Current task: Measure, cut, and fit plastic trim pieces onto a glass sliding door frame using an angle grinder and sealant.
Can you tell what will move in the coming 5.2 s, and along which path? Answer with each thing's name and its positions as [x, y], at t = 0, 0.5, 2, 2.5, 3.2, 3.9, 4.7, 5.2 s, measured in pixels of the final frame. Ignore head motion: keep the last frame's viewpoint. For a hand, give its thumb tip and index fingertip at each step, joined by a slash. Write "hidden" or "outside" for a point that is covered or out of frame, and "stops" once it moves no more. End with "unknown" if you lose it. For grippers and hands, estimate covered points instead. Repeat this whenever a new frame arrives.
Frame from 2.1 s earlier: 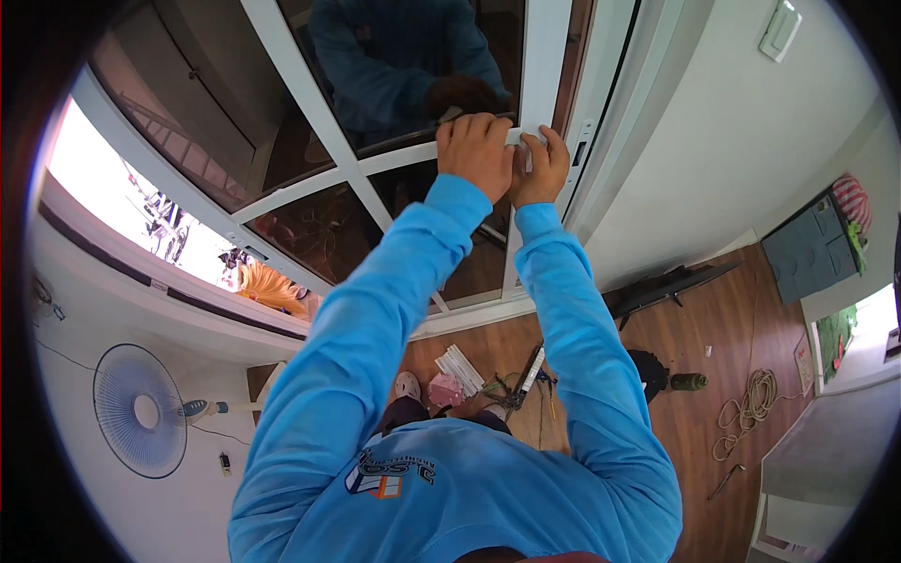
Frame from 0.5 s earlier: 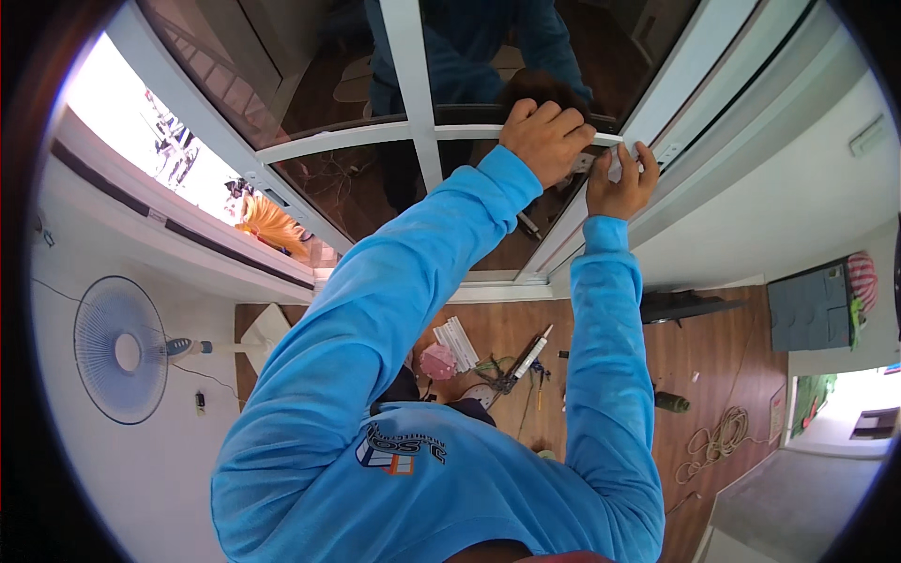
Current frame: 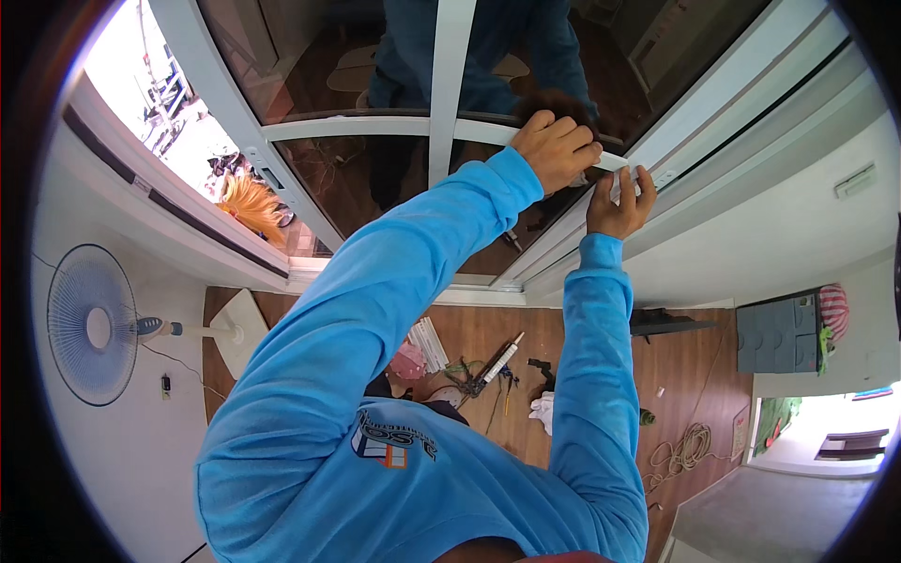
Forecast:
left hand: [590, 160]/[596, 150] [577, 156]/[593, 145] [561, 153]/[575, 142] [560, 153]/[573, 142] [555, 152]/[567, 140] [490, 114]/[488, 148] stops
right hand: [610, 177]/[623, 167] [610, 176]/[621, 166] [623, 162]/[666, 159] [626, 161]/[667, 159] [620, 161]/[666, 156] [623, 157]/[660, 157] stops

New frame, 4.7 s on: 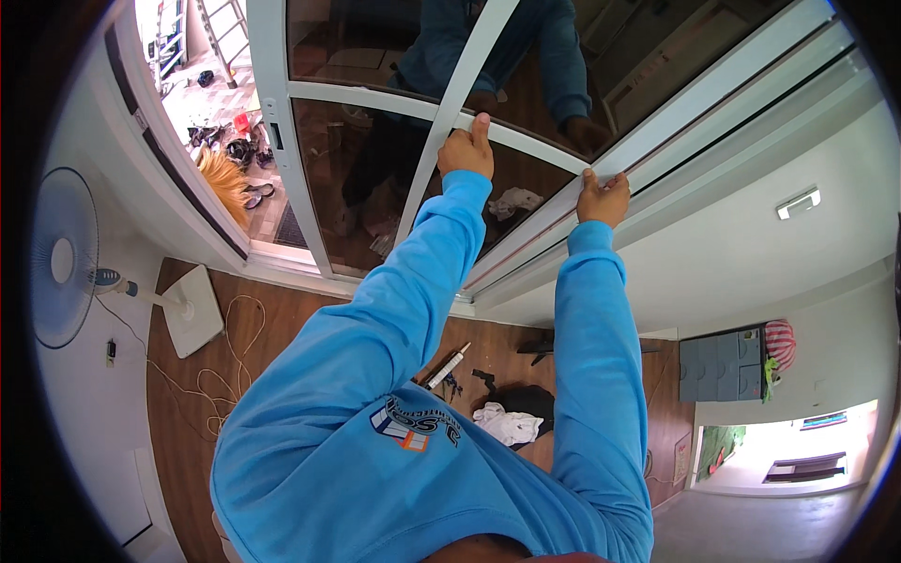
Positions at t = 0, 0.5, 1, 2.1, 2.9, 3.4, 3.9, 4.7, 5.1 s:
white plastic trim strip: [525, 144] [525, 142] [523, 143] [514, 146] [516, 155] [482, 313] [424, 378] [346, 341] [387, 364]
left hand: [489, 113]/[474, 147] [488, 110]/[471, 144] [487, 113]/[471, 144] [585, 162]/[576, 178] [585, 172]/[577, 191] [474, 375]/[460, 367] [384, 400]/[385, 396] [344, 336]/[340, 351] [383, 354]/[376, 374]
right hand: [590, 172]/[618, 177] [588, 172]/[618, 177] [588, 170]/[619, 174] [596, 158]/[621, 174] [593, 158]/[623, 173] [502, 326]/[504, 316] [415, 382]/[420, 381] [404, 383]/[398, 385] [423, 373]/[417, 368]

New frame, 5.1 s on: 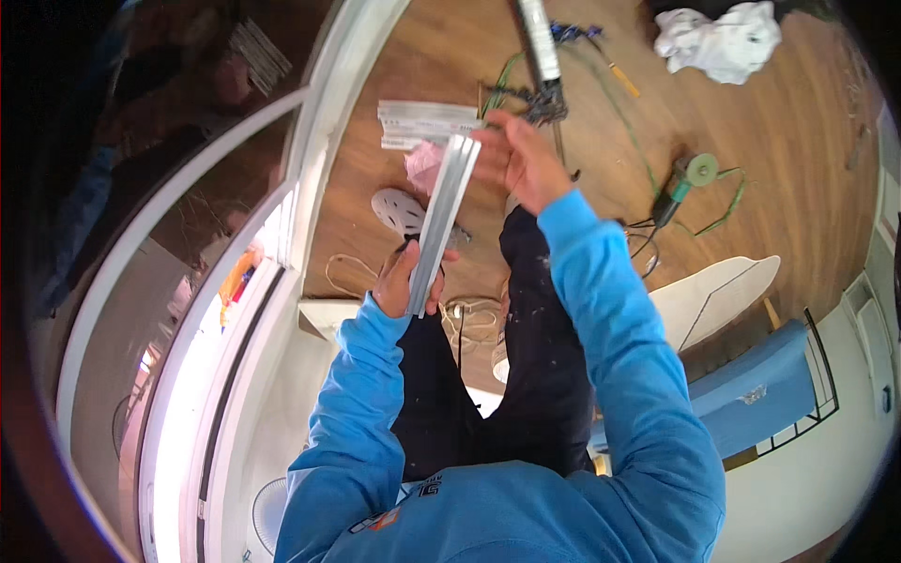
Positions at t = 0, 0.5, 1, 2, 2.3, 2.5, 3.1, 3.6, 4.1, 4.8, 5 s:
white plastic trim strip: [442, 224] [488, 544] [490, 357] [598, 298] [606, 463] outside hidden outside outside outside outside
yellow and black tape measure: hidden hidden [631, 270] [599, 377] [556, 498] [521, 518] [505, 562] outside outside outside outside
left hand: [409, 240]/[453, 257] [434, 519]/[508, 475] [519, 352]/[512, 325] [569, 324]/[598, 298] [566, 466]/[608, 468] outside unknown
right hand: [518, 127]/[502, 121] outside [591, 303]/[600, 285] [629, 386]/[609, 346] [572, 524]/[579, 481] [523, 534]/[534, 511] outside/[516, 562] outside outside outside outside/[545, 557]

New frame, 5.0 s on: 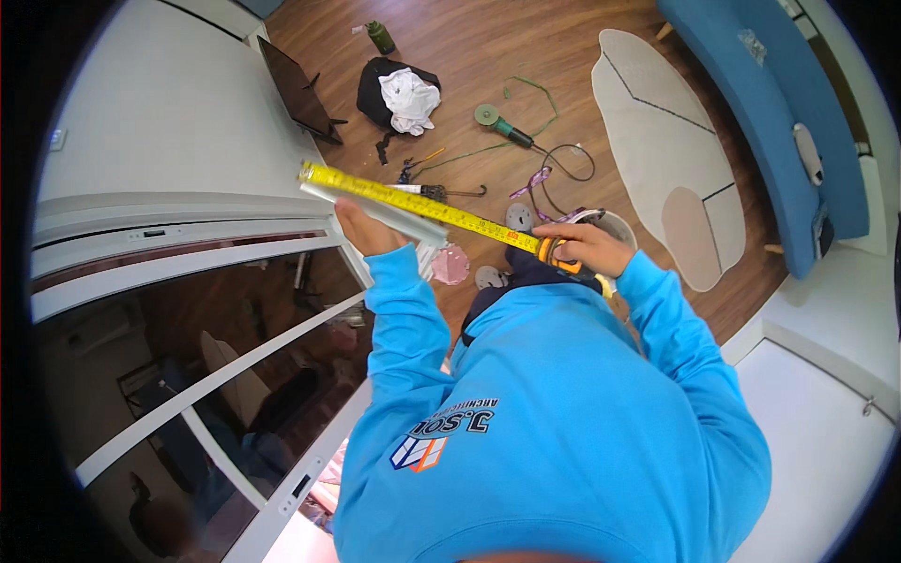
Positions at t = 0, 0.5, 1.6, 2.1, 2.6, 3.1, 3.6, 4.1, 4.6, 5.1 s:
white plastic trim strip: [377, 213] [447, 258] [491, 158] [517, 136] [610, 150] [630, 96] [636, 95] stops
yellow and black tape measure: [566, 258] [523, 183] [479, 169] [479, 169] [479, 169] [479, 169] [479, 169] hidden hidden hidden
green and black angle grinder: [503, 127] [503, 127] [506, 132] [578, 117] [677, 210] [677, 219] [683, 215] [681, 219] stops
left hand: [345, 199]/[355, 182] [453, 249]/[455, 265] [505, 159]/[491, 163] [549, 152]/[520, 148] [614, 160]/[594, 157] [668, 121]/[649, 108] [679, 123]/[657, 108] [690, 130]/[664, 116] unknown
right hand: [560, 255]/[539, 235] [523, 167]/[529, 168] [497, 141]/[502, 142] [620, 113]/[577, 100] [716, 213]/[681, 196] [705, 222]/[677, 210] [712, 218]/[690, 202] [711, 222]/[685, 207] [706, 222]/[682, 210] [703, 216]/[683, 209]

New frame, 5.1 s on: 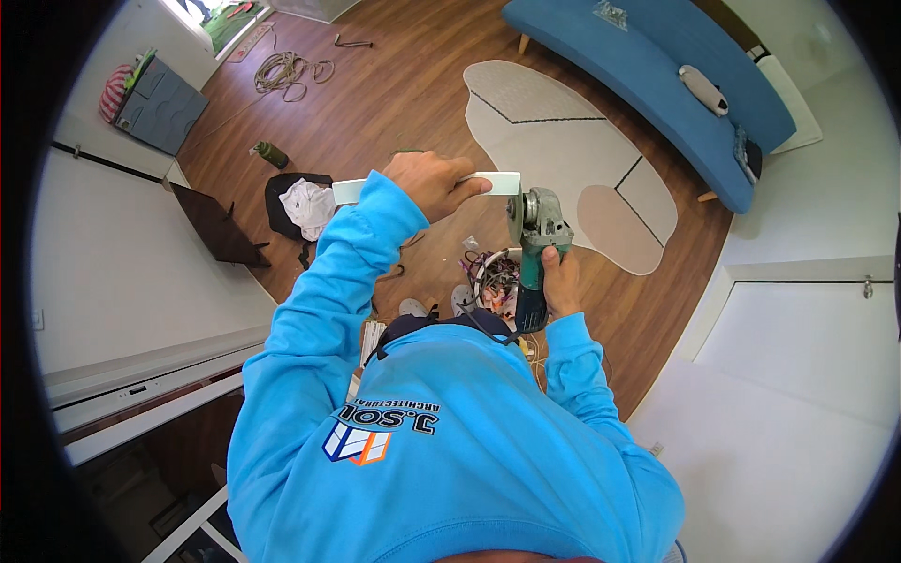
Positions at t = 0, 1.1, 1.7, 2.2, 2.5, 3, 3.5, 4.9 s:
white plastic trim strip: [427, 186] [418, 154] [418, 155] [418, 157] [418, 156] [417, 157] [383, 187] [379, 339]
green and black angle grinder: [534, 259] [519, 252] [518, 254] [516, 252] [515, 251] [513, 247] [508, 242] [397, 184]
left hand: [483, 185]/[457, 181] [345, 135]/[376, 134] [344, 135]/[378, 134] [346, 135]/[379, 135] [347, 135]/[379, 135] [348, 138]/[378, 136] [314, 188]/[341, 179] [381, 336]/[384, 341]
right hand: [549, 249]/[545, 240] [542, 250]/[532, 233] [546, 246]/[528, 233] [540, 242]/[530, 226] [541, 240]/[525, 229] [538, 234]/[524, 228] [530, 234]/[514, 221] [397, 193]/[399, 188]

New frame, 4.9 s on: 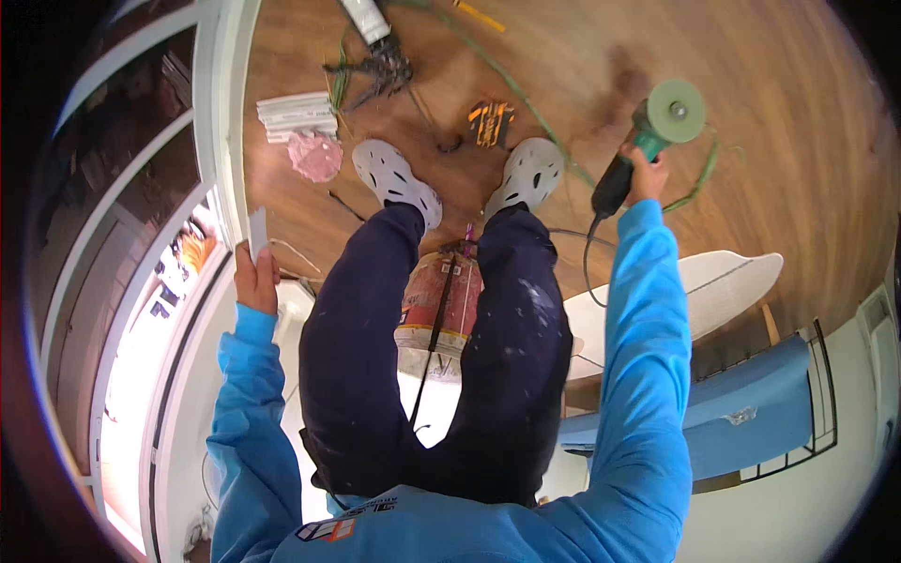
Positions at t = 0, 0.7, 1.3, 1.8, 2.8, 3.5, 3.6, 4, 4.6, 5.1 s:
white plastic trim strip: [258, 236] [342, 155] [292, 190] [261, 281] [244, 418] [144, 427] [153, 414] [159, 396] [149, 407] [155, 408]
green and black angle grinder: [643, 148] [623, 121] [614, 128] [614, 128] [614, 128] [614, 128] [614, 128] [614, 128] [614, 128] hidden
left hand: [261, 250]/[261, 246] [306, 139]/[311, 132] [241, 185]/[253, 170] [200, 255]/[227, 244] [215, 387]/[223, 382] [156, 435]/[160, 427] [166, 424]/[171, 418] [171, 408]/[178, 403] [161, 419]/[168, 413] [168, 420]/[175, 416]
right hand: [623, 145]/[633, 141] [612, 121]/[622, 124] [387, 198]/[386, 179] [292, 294]/[301, 260] [284, 468]/[255, 439] unknown

